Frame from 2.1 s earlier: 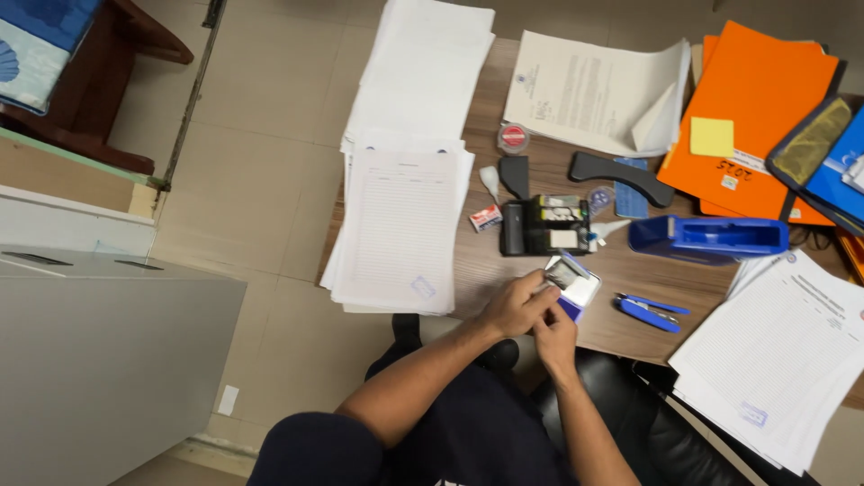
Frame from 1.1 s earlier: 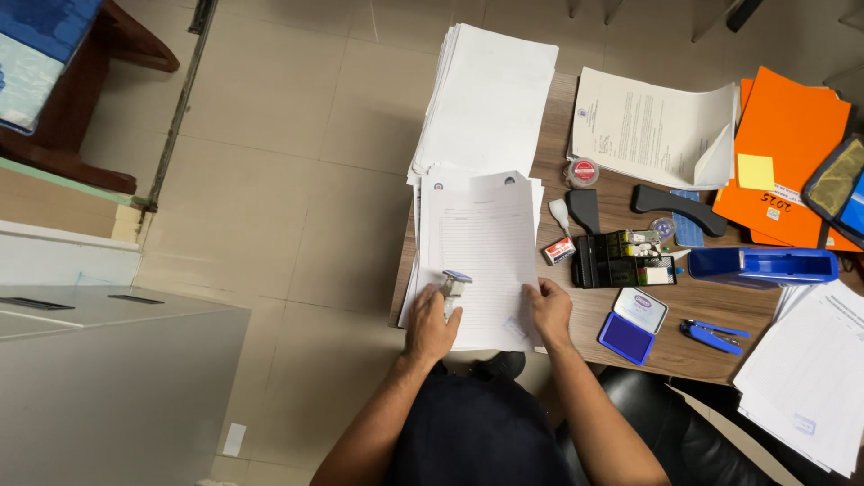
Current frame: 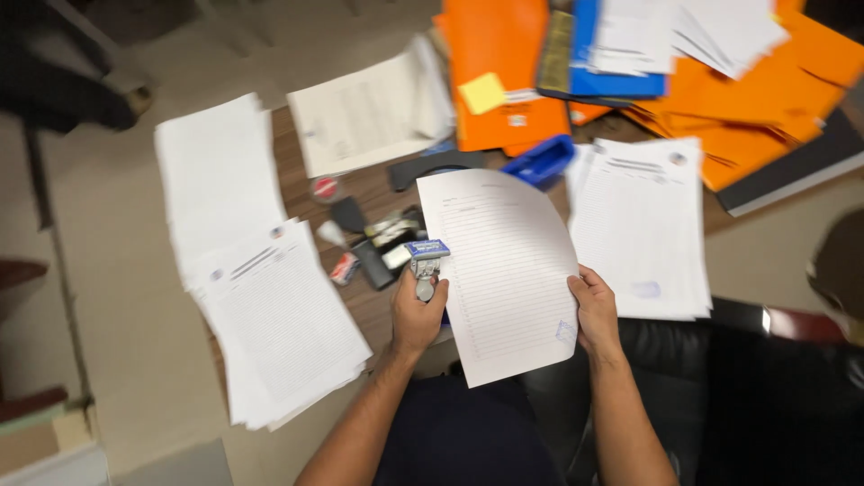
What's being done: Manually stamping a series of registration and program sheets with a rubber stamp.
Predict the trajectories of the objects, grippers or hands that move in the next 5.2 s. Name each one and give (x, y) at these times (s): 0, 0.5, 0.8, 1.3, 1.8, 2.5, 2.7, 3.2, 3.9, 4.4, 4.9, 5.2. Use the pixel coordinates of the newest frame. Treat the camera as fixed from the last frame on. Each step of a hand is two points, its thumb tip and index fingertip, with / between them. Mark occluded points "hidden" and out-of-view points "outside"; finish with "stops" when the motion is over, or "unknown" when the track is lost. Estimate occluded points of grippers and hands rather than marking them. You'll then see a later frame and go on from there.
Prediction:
rubber date stamp: (427, 263) (598, 285) (593, 273) (592, 251) (595, 244) (535, 281) (465, 280) (278, 343) (231, 370) (209, 364) (259, 342) (330, 330)
white lined form sheet: (502, 274) (636, 254) (643, 234) (631, 226) (628, 221) (655, 226) stops
left hand: (445, 280)/(434, 265) (593, 303)/(587, 280) (590, 296)/(583, 273) (592, 276)/(578, 257) (596, 267)/(581, 252) (541, 304)/(529, 291) (478, 303)/(465, 295) (297, 356)/(288, 356) (243, 385)/(226, 377) (210, 380)/(211, 359) (252, 356)/(253, 345) (327, 347)/(332, 345)
right hand: (571, 277)/(561, 266) (693, 288)/(688, 278) (697, 260)/(692, 251) (674, 242)/(698, 231) (677, 239)/(689, 234) (582, 276)/(576, 276) (496, 289)/(491, 285) (376, 329)/(374, 318) (301, 348)/(320, 321) (292, 342)/(305, 316) (331, 334)/(339, 322) (395, 307)/(400, 301)

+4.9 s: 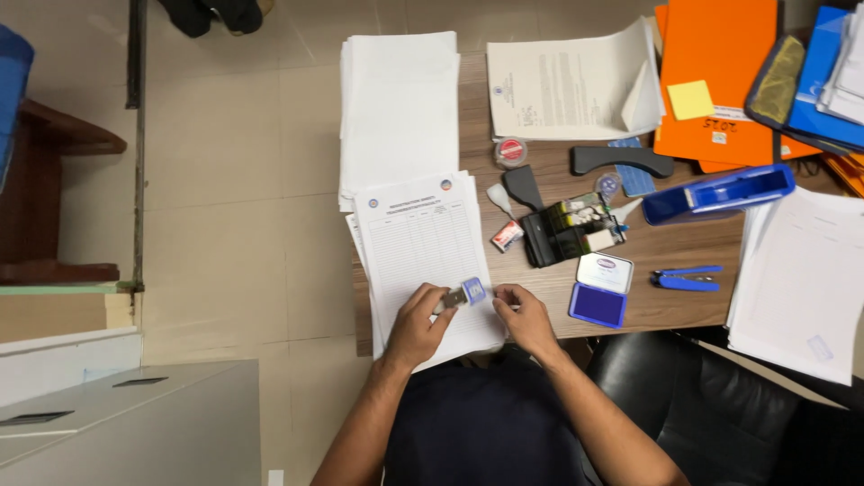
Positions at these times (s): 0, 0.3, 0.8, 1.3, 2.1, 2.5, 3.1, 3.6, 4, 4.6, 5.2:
rubber date stamp: (462, 294) (514, 299) (611, 307) (628, 302) (631, 306) (633, 309) (549, 301) (475, 294) (418, 288) (366, 309) (369, 302)
registration sheet with logos: (428, 267) (428, 267) (428, 267) (428, 267) (428, 267) (428, 267) (428, 267) (428, 267) (428, 267) (433, 269) (462, 257)
left hand: (455, 306)/(452, 295) (512, 315)/(509, 314) (617, 319)/(615, 303) (633, 319)/(611, 309) (622, 314)/(612, 310) (622, 315)/(616, 313) (489, 318)/(486, 319) (482, 312)/(479, 310) (415, 300)/(410, 309) (365, 322)/(377, 323) (390, 315)/(392, 317)
right hand: (496, 302)/(499, 291) (562, 292)/(561, 287) (621, 292)/(616, 287) (664, 289)/(657, 286) (661, 290)/(654, 285) (664, 288)/(657, 283) (558, 290)/(549, 286) (537, 302)/(531, 297) (510, 292)/(510, 287) (488, 282)/(495, 279) (515, 286)/(514, 279)

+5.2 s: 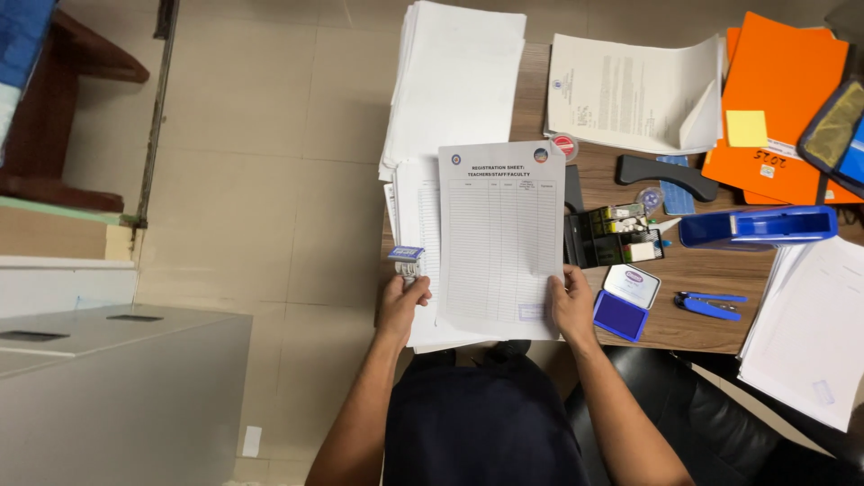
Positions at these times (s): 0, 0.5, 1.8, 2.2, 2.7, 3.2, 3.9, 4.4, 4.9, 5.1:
rubber date stamp: (406, 263) (555, 269) (825, 351) (848, 368) (726, 327) (493, 290) (424, 301) (398, 250) (398, 230) (406, 274)
registration sheet with logos: (501, 240) (631, 237) (815, 337) (827, 347) stops
white sheet with printed table: (421, 236) (421, 236) (421, 236) (421, 236) (421, 236) (421, 236) (467, 265) (466, 275) (459, 269) (461, 260)
left hand: (425, 280)/(426, 283) (577, 282)/(574, 269) (813, 363)/(810, 344) (836, 377)/(829, 362) (723, 336)/(717, 326) (505, 303)/(495, 295) (427, 318)/(400, 297) (405, 269)/(395, 257) (405, 250)/(397, 238) (409, 293)/(397, 276)
right hand: (553, 277)/(552, 270) (709, 299)/(709, 285) outside (863, 383)/outside (743, 329)/(746, 320) (578, 294)/(577, 284) (500, 315)/(515, 288) (505, 264)/(523, 239) (501, 244)/(520, 221) (512, 281)/(528, 262)

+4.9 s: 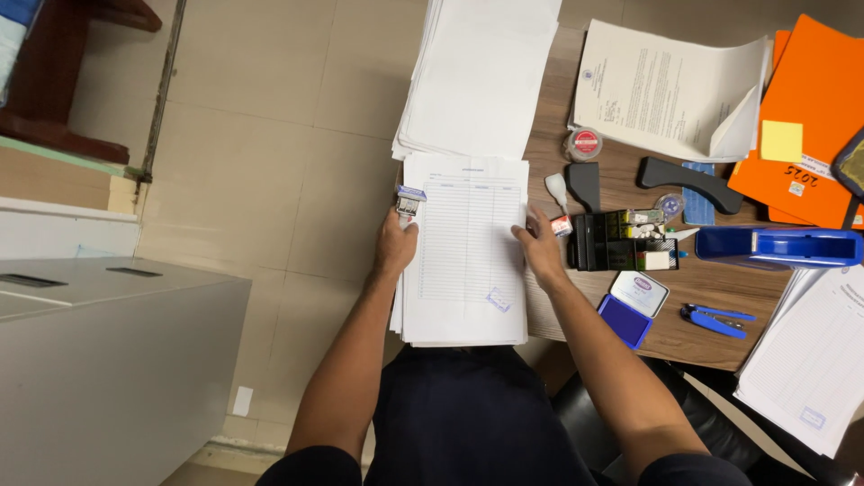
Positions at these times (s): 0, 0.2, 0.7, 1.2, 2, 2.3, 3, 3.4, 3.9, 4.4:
rubber date stamp: (408, 204) (413, 250) (417, 272) (410, 267) (611, 264) (823, 312) outside (848, 366) (743, 337) (454, 284)
white sheet with printed table: (466, 250) (469, 241) (468, 240) (495, 245) (637, 265) (775, 327) (837, 352) outside (851, 358) (851, 358)
left hand: (414, 225)/(406, 212) (414, 270)/(403, 252) (418, 289)/(404, 265) (416, 285)/(404, 264) (636, 270)/(632, 269) (831, 326)/(825, 319) outside (845, 377)/(839, 359) (740, 354)/(723, 340) (470, 297)/(462, 290)
right hand: (514, 228)/(535, 205) (522, 268)/(539, 249) (514, 280)/(531, 269) (549, 292)/(555, 281) (708, 350)/(708, 327) (813, 420)/(815, 404) outside outside (718, 350)/(718, 344) (482, 354)/(482, 304)

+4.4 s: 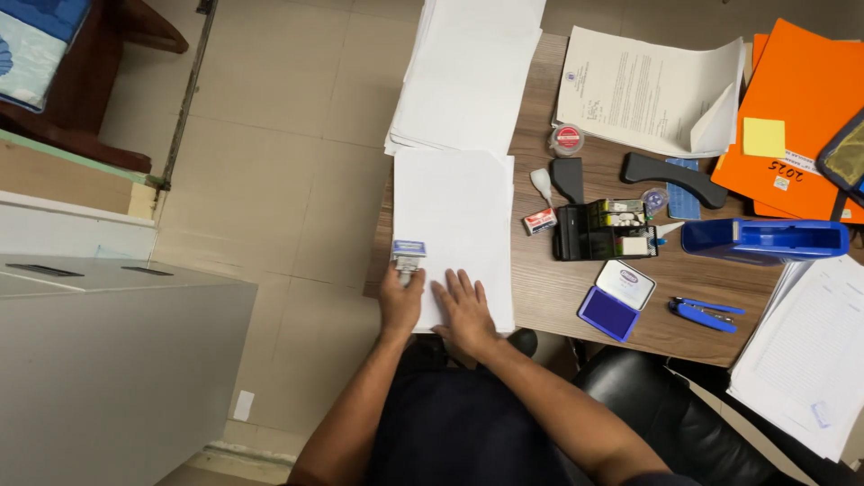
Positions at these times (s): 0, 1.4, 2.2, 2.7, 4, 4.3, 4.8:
rubber date stamp: (408, 258) (391, 255) (392, 250) (438, 217) (410, 213) (374, 233) (382, 258)
white text sheets with blank backs: (454, 236) (599, 172) (572, 197) (470, 226) (473, 230) (553, 209) (472, 232)
left hand: (422, 270)/(417, 264) (412, 273)/(376, 259) (383, 267)/(374, 257) (465, 239)/(449, 237) (445, 230)/(432, 224) (403, 244)/(390, 239) (396, 273)/(387, 271)
right hand: (435, 327)/(436, 279) (648, 217)/(653, 205) (615, 231)/(616, 221) (487, 299)/(488, 261) (464, 314)/(482, 259) (599, 260)/(596, 262) (515, 290)/(509, 279)

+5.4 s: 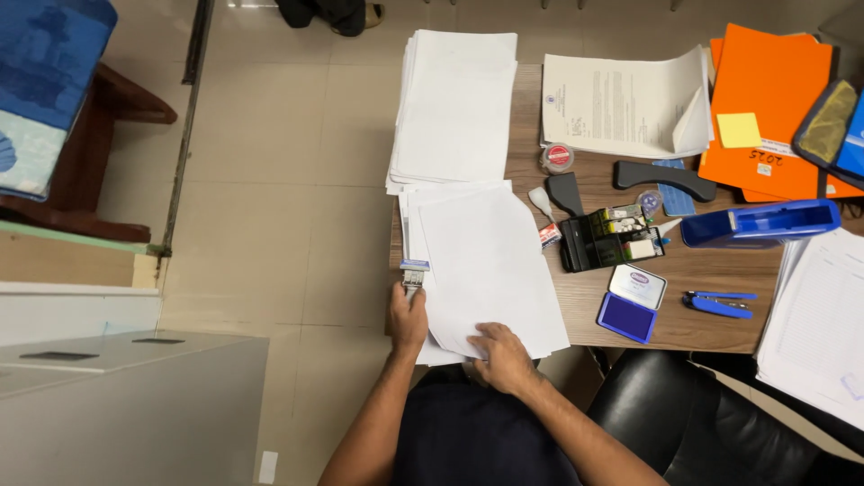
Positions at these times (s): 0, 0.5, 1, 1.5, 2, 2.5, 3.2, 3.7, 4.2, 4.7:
rubber date stamp: (414, 275) (462, 185) (460, 173) stops
left hand: (420, 291)/(418, 287) (459, 202)/(450, 190) (427, 288)/(418, 283) (436, 348)/(432, 346) (439, 359)/(440, 358) (443, 352)/(434, 360) (434, 342)/(437, 340) (431, 343)/(432, 334) (476, 331)/(465, 309) (436, 352)/(407, 343)
right hand: (479, 361)/(471, 336) (479, 365)/(470, 347) (476, 357)/(488, 351) (481, 343)/(492, 342) (488, 349)/(473, 346) (464, 360)/(459, 347) (510, 313)/(510, 283) (504, 330)/(496, 314) (492, 358)/(499, 300) (533, 308)/(537, 280)

